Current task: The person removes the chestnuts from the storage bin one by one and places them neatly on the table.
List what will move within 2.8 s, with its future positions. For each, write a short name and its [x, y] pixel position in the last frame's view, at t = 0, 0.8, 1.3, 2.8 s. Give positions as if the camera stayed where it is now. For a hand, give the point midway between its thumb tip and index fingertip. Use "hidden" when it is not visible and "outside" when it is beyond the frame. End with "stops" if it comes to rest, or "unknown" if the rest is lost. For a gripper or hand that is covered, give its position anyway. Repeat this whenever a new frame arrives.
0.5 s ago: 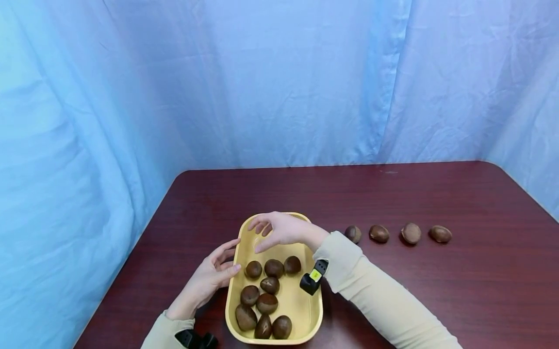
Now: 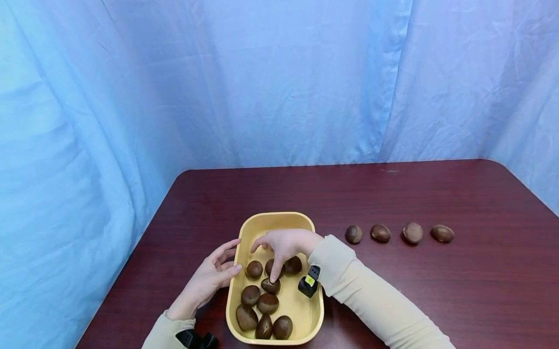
brown chestnut: [273, 268] [272, 266] [269, 259] [303, 235]

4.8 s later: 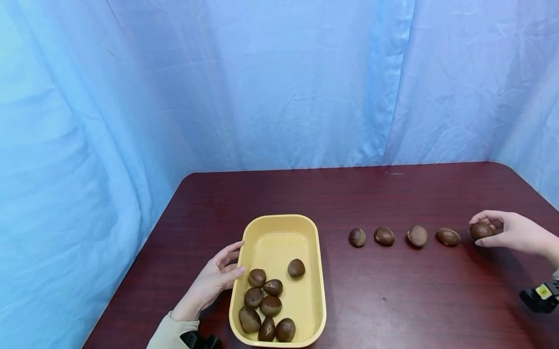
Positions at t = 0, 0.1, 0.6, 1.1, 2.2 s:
right hand: [470, 233] [472, 234] [469, 238] [469, 237] [411, 209]

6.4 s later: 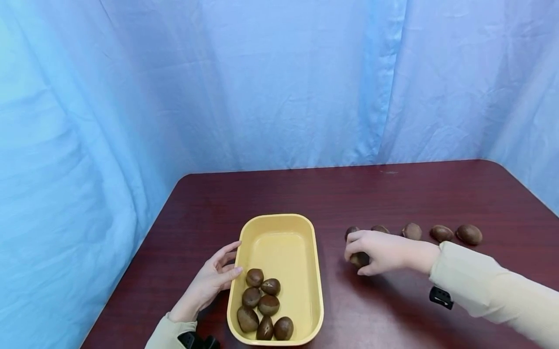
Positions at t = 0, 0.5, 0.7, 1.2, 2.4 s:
right hand: [357, 267] [361, 274] [358, 275] [354, 274] [336, 251]

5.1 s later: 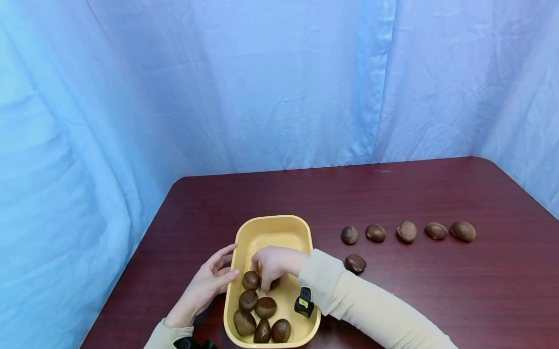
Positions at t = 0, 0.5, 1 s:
brown chestnut: [273, 283] [270, 279] [265, 267]
right hand: [267, 282] [266, 277] [263, 268]

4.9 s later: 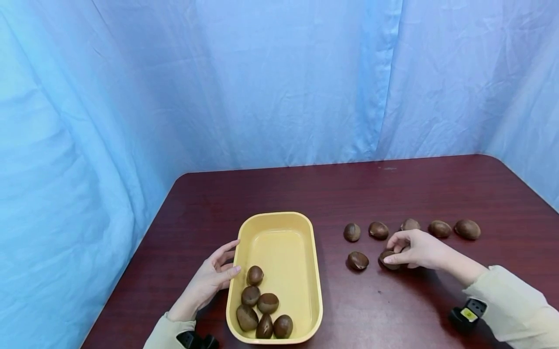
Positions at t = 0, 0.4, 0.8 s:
right hand: [388, 254] [386, 244] [346, 233]

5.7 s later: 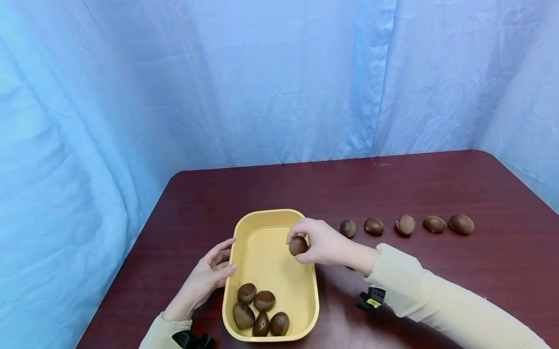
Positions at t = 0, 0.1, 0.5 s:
brown chestnut: hidden [306, 247] [337, 250]

